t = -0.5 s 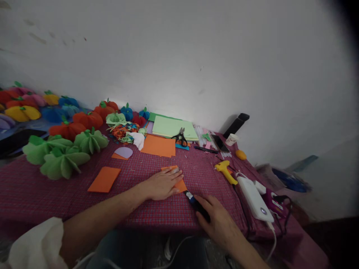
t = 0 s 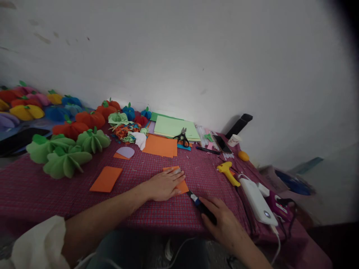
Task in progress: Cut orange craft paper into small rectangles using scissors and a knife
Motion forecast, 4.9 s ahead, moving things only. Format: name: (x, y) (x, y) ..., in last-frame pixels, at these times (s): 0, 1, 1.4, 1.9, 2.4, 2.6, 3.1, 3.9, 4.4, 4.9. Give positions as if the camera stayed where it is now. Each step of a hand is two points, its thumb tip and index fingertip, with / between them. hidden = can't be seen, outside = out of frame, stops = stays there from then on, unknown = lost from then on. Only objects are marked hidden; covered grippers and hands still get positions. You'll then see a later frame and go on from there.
black and blue utility knife: (202, 207) (202, 202) (198, 199) (203, 199) (202, 196) (200, 195) (201, 192) (199, 188) (196, 184) (197, 183)
right hand: (206, 214)/(199, 199) (205, 207)/(198, 194) (202, 204)/(194, 191) (205, 203)/(198, 191) (205, 202)/(198, 189) (203, 200)/(196, 187) (204, 197)/(197, 185) (201, 192)/(195, 181) (198, 189)/(192, 178) (199, 187)/(193, 177)

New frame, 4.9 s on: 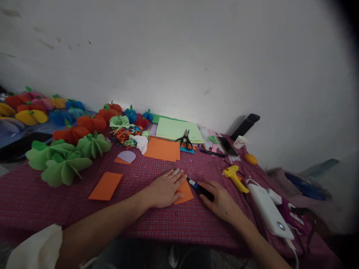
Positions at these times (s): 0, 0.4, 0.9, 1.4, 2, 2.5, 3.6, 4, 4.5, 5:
black and blue utility knife: (202, 191) (200, 189) (201, 188) (205, 173) (199, 165) (209, 169) stops
folded orange paper: (184, 191) (183, 191) (184, 192) (181, 187) (180, 187) (180, 188) (180, 189) (180, 179) (177, 173) (175, 160)
left hand: (183, 195)/(187, 177) (183, 196)/(188, 178) (183, 195)/(188, 178) (177, 173)/(181, 160) (177, 184)/(177, 172) (178, 185)/(180, 166) (176, 181)/(178, 171) (177, 173)/(178, 171) (171, 162)/(170, 171) (167, 153)/(170, 158)
right hand: (204, 195)/(198, 183) (201, 193)/(196, 182) (202, 191)/(196, 180) (207, 180)/(204, 170) (198, 170)/(196, 162) (181, 178)/(177, 172) (181, 177)/(179, 175) (185, 169)/(187, 168) (189, 165)/(185, 159) (190, 163)/(187, 161)

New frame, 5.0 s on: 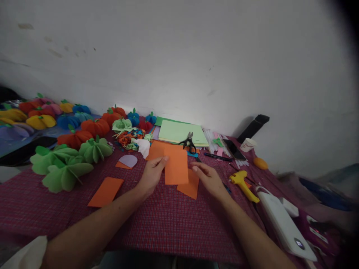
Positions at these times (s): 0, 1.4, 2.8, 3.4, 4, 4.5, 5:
folded orange paper: (176, 166) (185, 180) (183, 179) (182, 174) stops
left hand: (168, 159)/(172, 163) (180, 175)/(186, 171) (183, 181)/(184, 168) (180, 176)/(179, 162) (183, 180)/(184, 177) (182, 183)/(184, 182) (184, 181)/(184, 175)
right hand: (193, 169)/(190, 166) (196, 177)/(190, 177) (197, 175)/(191, 175) (188, 178)/(187, 188) (189, 177)/(186, 183) (187, 179)/(182, 180) (184, 183)/(183, 187)

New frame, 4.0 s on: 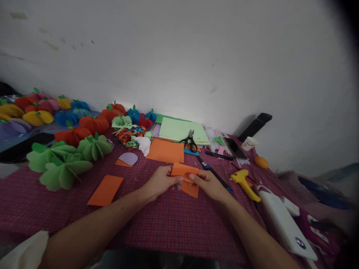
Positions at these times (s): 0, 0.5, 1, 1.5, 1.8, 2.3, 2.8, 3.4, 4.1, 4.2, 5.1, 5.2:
folded orange paper: (185, 172) (185, 174) (186, 174) (183, 178) (183, 179) (181, 182) (181, 183) (181, 187) (184, 172) (184, 172) (182, 185) (184, 190)
left hand: (184, 179)/(185, 176) (184, 182)/(185, 181) (186, 180)/(186, 173) (184, 175)/(184, 174) (186, 179)/(185, 178) (186, 178)/(188, 183) (184, 174)/(184, 180) (185, 177)/(186, 180) (183, 174)/(184, 179) (183, 174)/(184, 178) (183, 173)/(184, 179) (185, 177)/(184, 185)
right hand: (191, 176)/(187, 181) (188, 178)/(183, 179) (185, 182)/(185, 185) (183, 185)/(184, 190) (182, 186)/(183, 192) (181, 189)/(183, 196) (183, 185)/(184, 194) (187, 178)/(191, 189) stops

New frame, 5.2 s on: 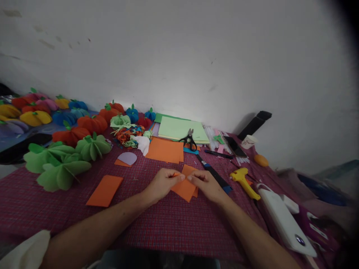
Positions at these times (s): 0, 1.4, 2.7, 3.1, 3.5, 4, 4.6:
folded orange paper: (183, 189) (182, 184) (184, 178) (182, 190) (184, 194) (195, 188) (187, 207)
left hand: (184, 176)/(184, 184) (183, 172)/(183, 181) (183, 175)/(183, 179) (185, 182)/(181, 189) (186, 184)/(177, 192) (185, 182)/(182, 193) (189, 196)/(173, 198)
right hand: (189, 177)/(191, 186) (190, 177)/(192, 183) (189, 185)/(191, 191) (189, 194)/(189, 199) (187, 181)/(188, 186) (197, 173)/(199, 180) (187, 188)/(196, 196)

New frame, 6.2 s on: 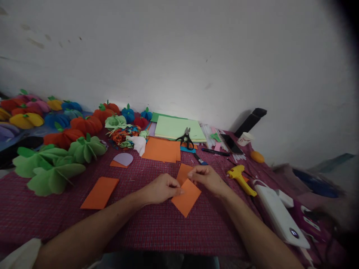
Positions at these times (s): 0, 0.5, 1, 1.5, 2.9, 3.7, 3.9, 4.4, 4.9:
folded orange paper: (186, 197) (183, 174) (185, 192) (184, 198) (192, 179) (183, 197) (180, 202) (192, 185) (191, 185)
small orange paper rectangle: hidden hidden hidden hidden hidden hidden hidden (125, 174) (89, 188)
left hand: (185, 191)/(172, 198) (179, 173)/(179, 181) (183, 191)/(175, 199) (183, 189)/(170, 194) (176, 176)/(175, 185) (179, 188)/(175, 193) (175, 192)/(173, 197) (117, 179)/(121, 176) (72, 186)/(73, 183)
right hand: (190, 174)/(191, 179) (186, 172)/(185, 176) (185, 178)/(184, 174) (181, 183)/(182, 187) (197, 165)/(196, 169) (184, 184)/(181, 187) (184, 188)/(182, 193) (191, 171)/(190, 177) (188, 176)/(188, 181)

